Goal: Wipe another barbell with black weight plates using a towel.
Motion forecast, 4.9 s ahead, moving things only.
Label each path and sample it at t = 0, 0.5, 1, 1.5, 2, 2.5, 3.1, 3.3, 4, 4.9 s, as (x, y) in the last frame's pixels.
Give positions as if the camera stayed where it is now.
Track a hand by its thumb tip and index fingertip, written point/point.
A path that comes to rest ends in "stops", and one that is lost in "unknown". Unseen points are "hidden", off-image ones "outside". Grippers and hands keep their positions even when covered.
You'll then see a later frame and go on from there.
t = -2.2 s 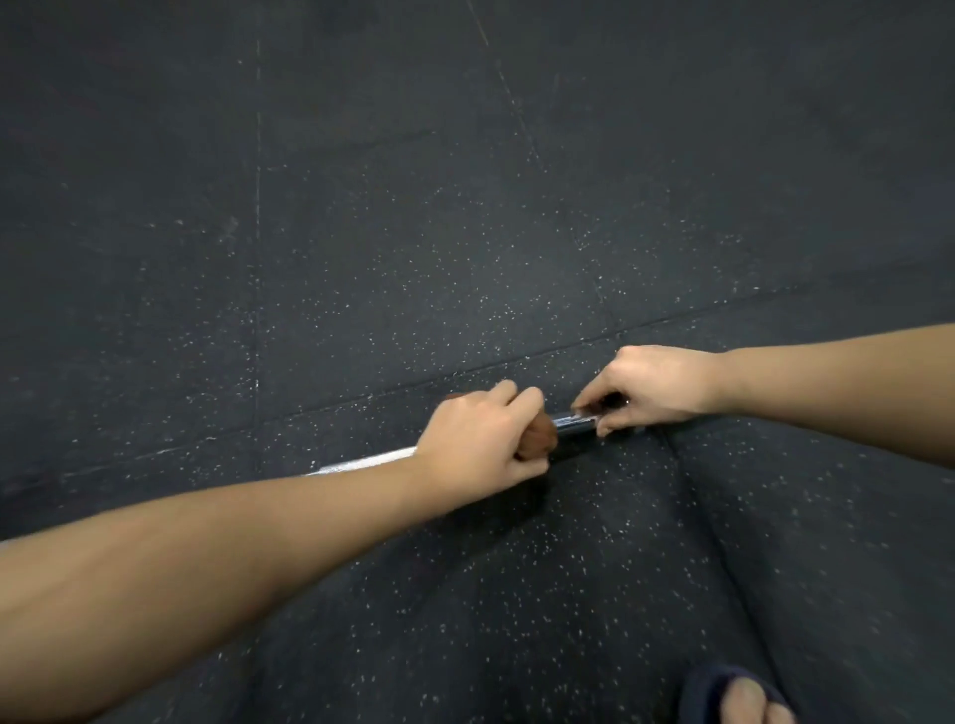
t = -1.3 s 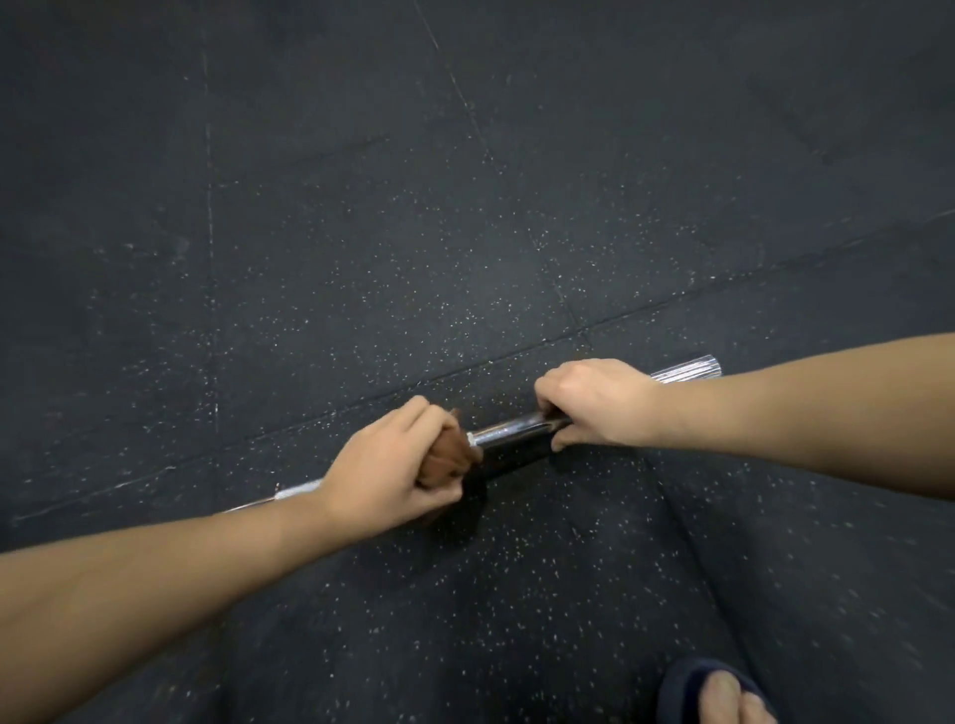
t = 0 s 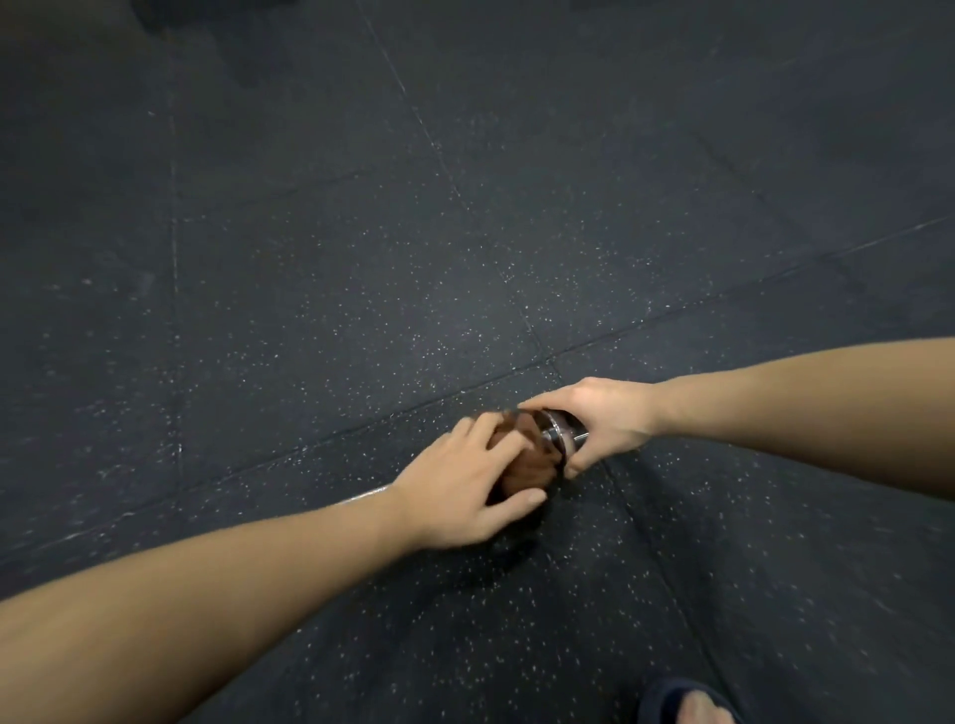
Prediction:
brown towel: (524, 455) (537, 453) (515, 469) (461, 479) (449, 487) (404, 506) (364, 520) (396, 514) (346, 534) (313, 553)
left hand: (540, 497)/(522, 453) (547, 466)/(530, 420) (536, 444)/(510, 411) (444, 492)/(418, 440) (339, 538)/(304, 527) (340, 535)/(310, 524) (338, 535)/(318, 513) (339, 536)/(314, 516) (243, 568)/(222, 549) (208, 578)/(200, 545)
right hand: (568, 474)/(520, 404) (567, 474)/(527, 414) (545, 486)/(501, 388) (487, 477)/(450, 418) (469, 487)/(443, 461) (417, 493)/(396, 467) (360, 539)/(326, 493) (391, 515)/(370, 487) (331, 529)/(311, 507) (294, 540)/(276, 523)

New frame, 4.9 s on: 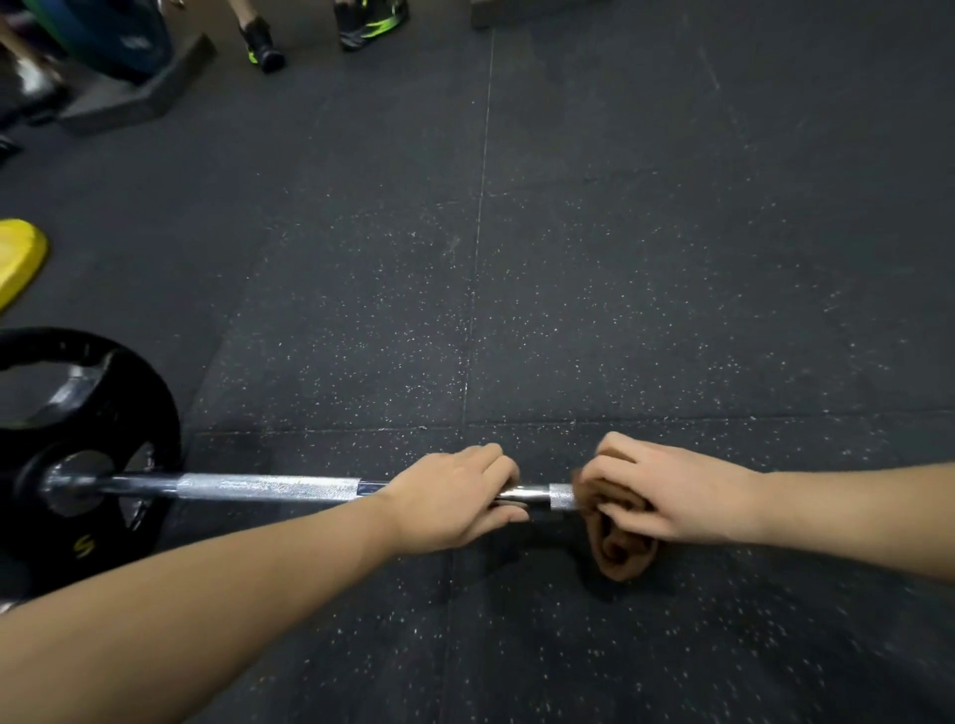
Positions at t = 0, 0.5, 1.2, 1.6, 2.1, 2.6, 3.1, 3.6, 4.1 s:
brown towel: (616, 527) (572, 521) (560, 522) (513, 520) (427, 514) (364, 511) (351, 514) (324, 512) (294, 505)
left hand: (525, 510)/(506, 478) (471, 511)/(443, 481) (473, 512)/(445, 479) (443, 513)/(426, 481) (333, 445)/(315, 482) (292, 442)/(272, 485) (292, 439)/(272, 483) (219, 480)/(221, 476) (206, 513)/(197, 472)
right hand: (603, 508)/(580, 484) (560, 507)/(539, 478) (542, 509)/(531, 480) (496, 512)/(487, 480) (408, 502)/(411, 470) (342, 498)/(354, 471) (324, 504)/(341, 475) (299, 507)/(314, 478) (268, 534)/(279, 480)

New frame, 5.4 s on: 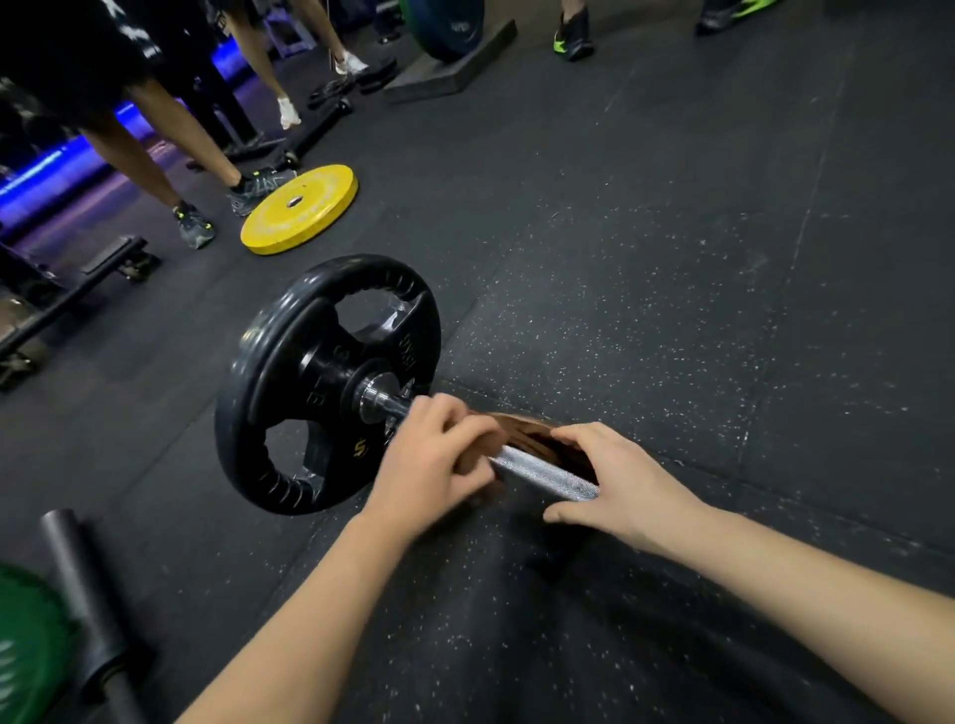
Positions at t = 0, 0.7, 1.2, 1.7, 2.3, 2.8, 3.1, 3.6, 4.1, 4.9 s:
brown towel: (530, 440) (441, 433) (442, 427) (440, 434) (396, 405) (413, 407) (419, 406) (423, 411) (424, 409) (501, 449)
left hand: (481, 460)/(490, 426) (423, 405)/(420, 386) (416, 422)/(410, 379) (447, 438)/(415, 384) (396, 409)/(355, 372) (415, 401)/(395, 379) (421, 426)/(404, 390) (421, 390)/(407, 378) (426, 395)/(411, 378) (513, 438)/(500, 421)
right hand: (543, 512)/(549, 428) (525, 475)/(545, 467) (528, 474)/(545, 464) (526, 472)/(544, 464) (533, 464)/(551, 496) (534, 461)/(542, 498) (518, 497)/(545, 475) (526, 484)/(540, 479) (523, 483)/(545, 484) (524, 481)/(550, 490)

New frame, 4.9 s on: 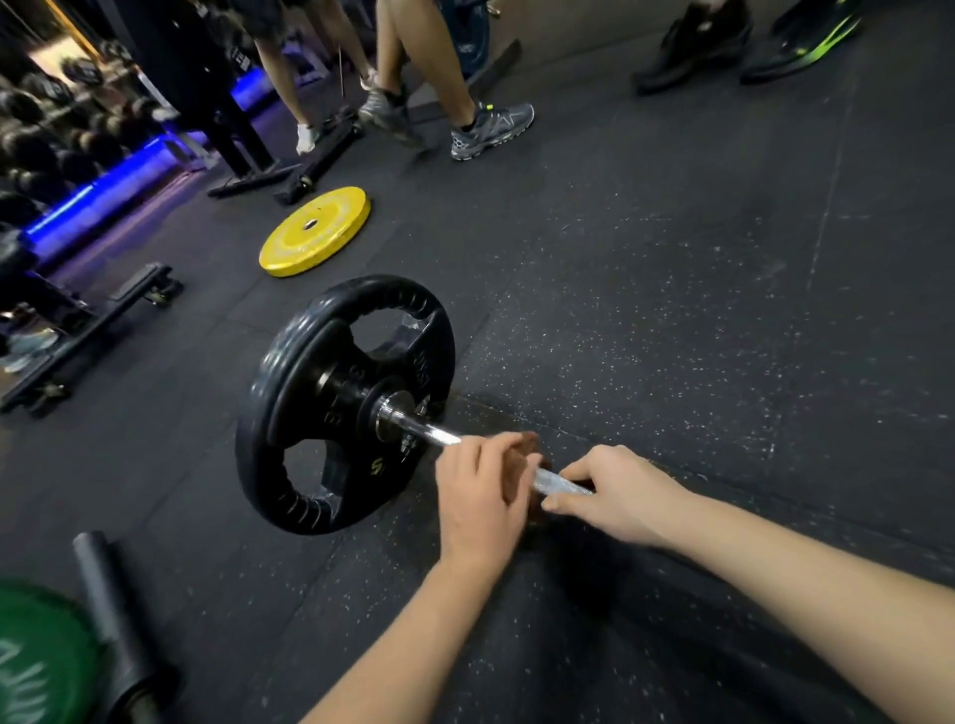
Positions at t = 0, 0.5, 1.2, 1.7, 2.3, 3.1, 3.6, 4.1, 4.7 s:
brown towel: (518, 467) (489, 453) (508, 451) (541, 480) (589, 507) (629, 517) (656, 537) (690, 557) (824, 630)
left hand: (530, 456)/(516, 438) (493, 441)/(482, 425) (512, 446)/(497, 428) (529, 445)/(499, 415) (586, 458)/(561, 439) (632, 481)/(613, 462) (655, 488)/(635, 472) (689, 501)/(666, 479) (815, 554)/(786, 524)
right hand: (543, 499)/(570, 508) (567, 518)/(578, 509) (584, 526)/(604, 522) (587, 524)/(596, 514) (648, 559)/(651, 539) (702, 580)/(714, 565) (739, 609)/(744, 565) (850, 663)/(846, 603) outside

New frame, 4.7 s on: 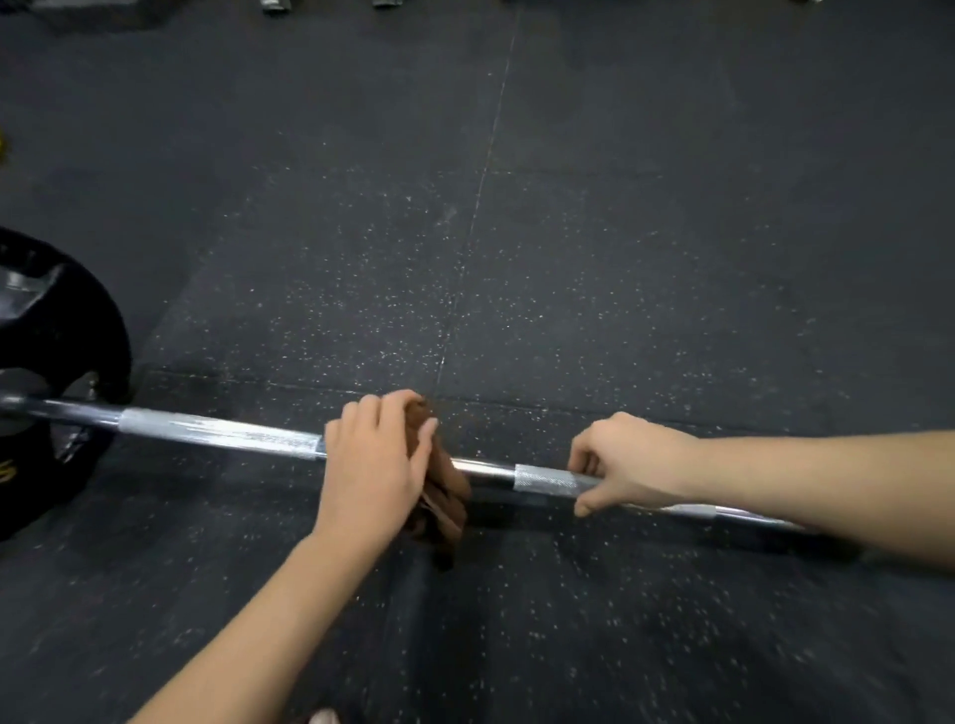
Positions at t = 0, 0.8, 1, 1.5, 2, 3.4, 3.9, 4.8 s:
brown towel: (436, 478) (546, 492) (543, 496) (622, 488) (643, 479) (724, 517) (806, 506) hidden
left hand: (427, 424)/(411, 408) (526, 499)/(557, 451) (534, 499)/(560, 463) (623, 500)/(632, 447) (659, 497)/(639, 464) (841, 555)/(836, 502) (837, 481)/(828, 451) unknown
right hand: (572, 513)/(574, 478) (667, 517)/(653, 489) (664, 525)/(654, 491) (685, 516)/(686, 494) (722, 507)/(727, 499) (876, 559)/(848, 498) (833, 477)/(830, 473) unknown

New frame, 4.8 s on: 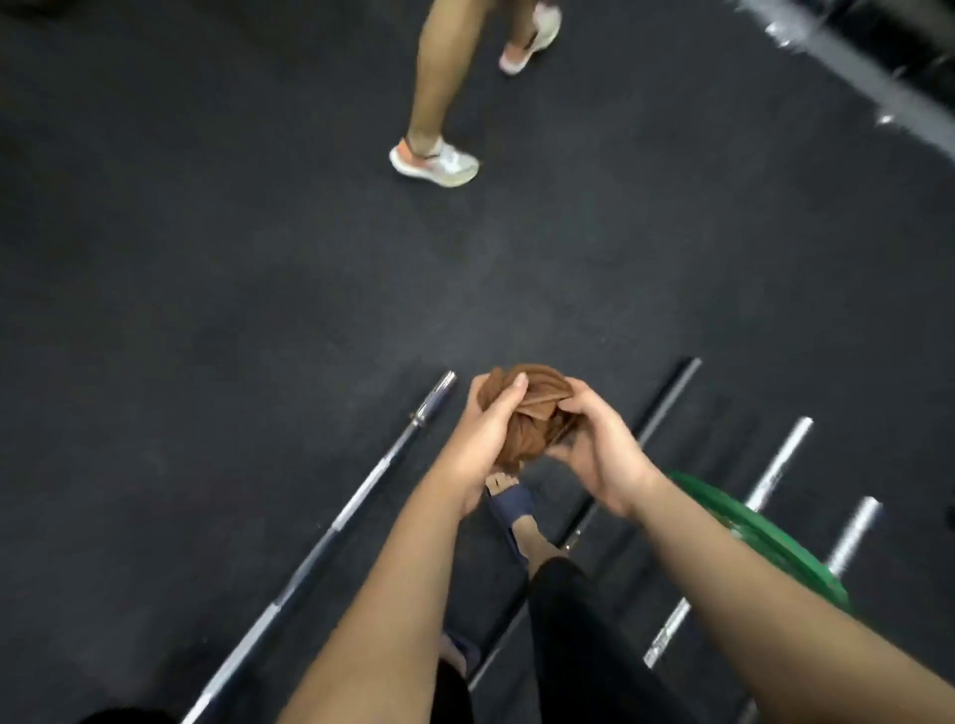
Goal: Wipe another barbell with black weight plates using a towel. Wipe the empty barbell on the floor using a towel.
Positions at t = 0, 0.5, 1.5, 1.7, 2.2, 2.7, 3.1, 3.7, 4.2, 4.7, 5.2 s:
brown towel: (528, 412) outside outside outside outside outside (945, 340) (678, 398) (633, 431) (625, 417) (632, 458)
left hand: (527, 376)/(521, 381) outside outside outside outside outside outside (690, 418)/(681, 420) (649, 418)/(644, 437) (660, 411)/(656, 429) (659, 413)/(656, 429)
right hand: (554, 408)/(533, 386) outside outside outside outside outside (949, 359)/(920, 357) (682, 401)/(666, 407) (636, 431)/(628, 445) (626, 417)/(617, 429) (635, 454)/(631, 465)

